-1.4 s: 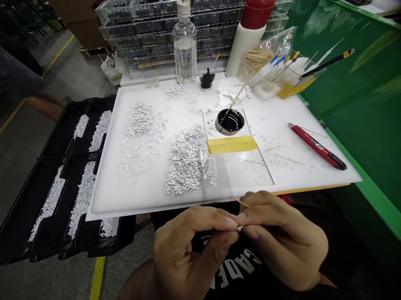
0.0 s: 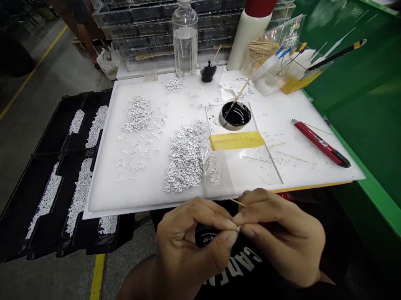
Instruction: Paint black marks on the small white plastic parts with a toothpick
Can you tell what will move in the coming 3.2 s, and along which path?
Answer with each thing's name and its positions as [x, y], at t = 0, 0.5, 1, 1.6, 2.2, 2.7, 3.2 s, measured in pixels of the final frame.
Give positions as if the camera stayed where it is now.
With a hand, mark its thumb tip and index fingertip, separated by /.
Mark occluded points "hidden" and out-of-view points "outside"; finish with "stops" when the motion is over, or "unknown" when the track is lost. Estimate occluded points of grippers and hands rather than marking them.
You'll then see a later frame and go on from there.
wooden toothpick: [242, 204] [241, 204] [238, 204] [237, 204] [274, 180] [301, 162] [322, 148]
small white plastic part: [238, 229] [237, 229] [234, 228] [233, 229] [164, 167] hidden hidden
left hand: [236, 229]/[240, 236] [239, 231]/[238, 237] [234, 230]/[233, 236] [231, 228]/[231, 229] [162, 170]/[160, 169] [168, 119]/[164, 114] [161, 119]/[158, 114]
right hand: [238, 225]/[236, 226] [236, 226]/[234, 226] [232, 221]/[229, 220] [232, 223]/[228, 221] unknown

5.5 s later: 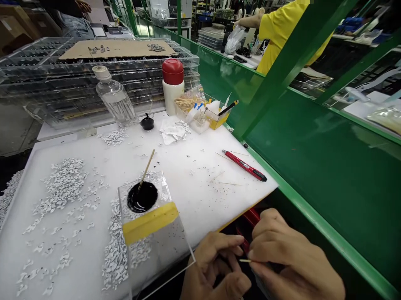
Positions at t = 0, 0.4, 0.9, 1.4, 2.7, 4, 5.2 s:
red utility knife: [244, 165] [244, 165] [270, 163] [290, 239] [278, 234] [280, 239] [296, 260]
wooden toothpick: [248, 261] [240, 232] [245, 229] [250, 235] [243, 226] [258, 234] [259, 249]
left hand: [250, 280]/[247, 247] [238, 226]/[242, 232] [250, 230]/[248, 232] [257, 221]/[253, 230] [254, 215]/[244, 220] [264, 228]/[261, 239] [264, 242]/[261, 256]
right hand: [251, 255]/[254, 260] [255, 201]/[251, 196] [262, 173]/[264, 162] [282, 238]/[273, 223] [272, 235]/[261, 220] [273, 238]/[264, 226] [298, 257]/[293, 239]

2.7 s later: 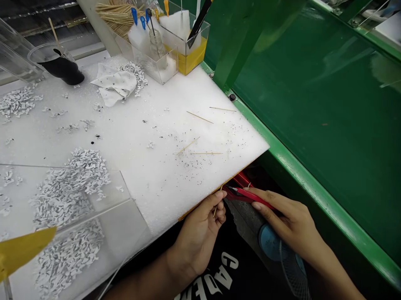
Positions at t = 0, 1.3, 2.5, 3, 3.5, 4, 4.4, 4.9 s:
red utility knife: [260, 201] [262, 207] [279, 246] [283, 250] [280, 248] stops
wooden toothpick: [217, 203] [233, 216] [228, 244] [230, 246] [230, 249] [229, 250] [227, 250] [229, 245]
left hand: [231, 190]/[220, 194] [240, 211]/[237, 218] [234, 241]/[231, 246] [235, 239]/[234, 249] [240, 243]/[238, 257] [236, 242]/[236, 254] [232, 244]/[231, 253] [236, 244]/[232, 255]
right hand: [253, 203]/[242, 189] [254, 208]/[245, 194] [279, 229]/[279, 225] [279, 231]/[282, 225] [277, 227]/[279, 223] [278, 231]/[280, 228] [275, 229]/[276, 227] [275, 228]/[279, 226]

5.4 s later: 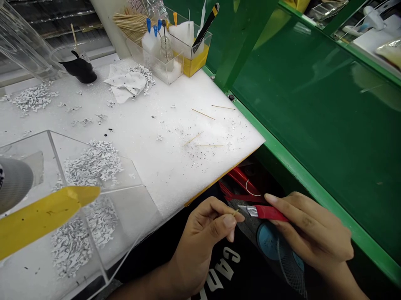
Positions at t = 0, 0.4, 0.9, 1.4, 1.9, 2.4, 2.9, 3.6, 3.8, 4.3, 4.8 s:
red utility knife: [278, 214] [281, 218] [277, 217] [280, 215] [257, 197] [250, 191] [249, 190] [247, 188] [247, 188] [247, 185] [246, 188]
wooden toothpick: [233, 215] [232, 215] [232, 216] [231, 215] [218, 191] [212, 188] stops
left hand: [238, 209]/[235, 219] [236, 213]/[234, 218] [236, 215]/[235, 219] [237, 215]/[234, 217] [222, 188]/[218, 206] [218, 184]/[210, 196] [218, 185]/[209, 195] [217, 184]/[208, 197] stops
right hand: [271, 207]/[271, 193] [276, 216]/[271, 194] [274, 217]/[265, 196] [274, 213]/[265, 192] [255, 202]/[244, 187] [247, 194]/[237, 185] [244, 194]/[235, 185] [244, 193]/[234, 184] [245, 193]/[235, 182] stops

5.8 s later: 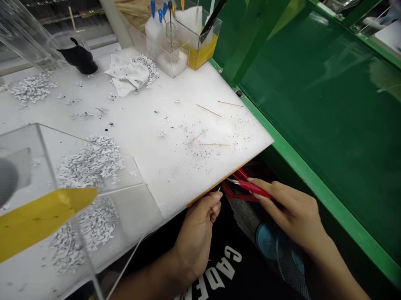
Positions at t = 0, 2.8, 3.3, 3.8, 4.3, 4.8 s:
red utility knife: [262, 193] [223, 112] stops
left hand: [223, 191]/[214, 204] [28, 229]/[35, 230] outside unknown

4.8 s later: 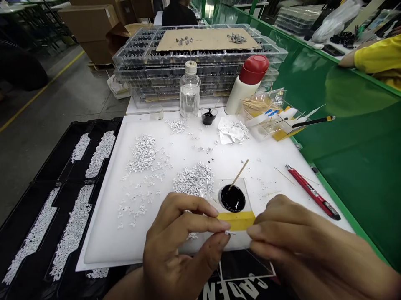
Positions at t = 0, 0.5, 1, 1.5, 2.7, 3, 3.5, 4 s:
wooden toothpick: [270, 235] [289, 230] [272, 216] [270, 214] [274, 238] [274, 239] hidden hidden
small white plastic part: [228, 232] [229, 222] [232, 221] stops
left hand: [217, 227]/[225, 231] [214, 220]/[221, 221] [215, 222]/[224, 220] stops
right hand: [254, 246]/[247, 240] [250, 224]/[258, 219] [247, 212]/[246, 203] [236, 252]/[252, 233] [240, 231]/[255, 228] [242, 225]/[257, 220] unknown

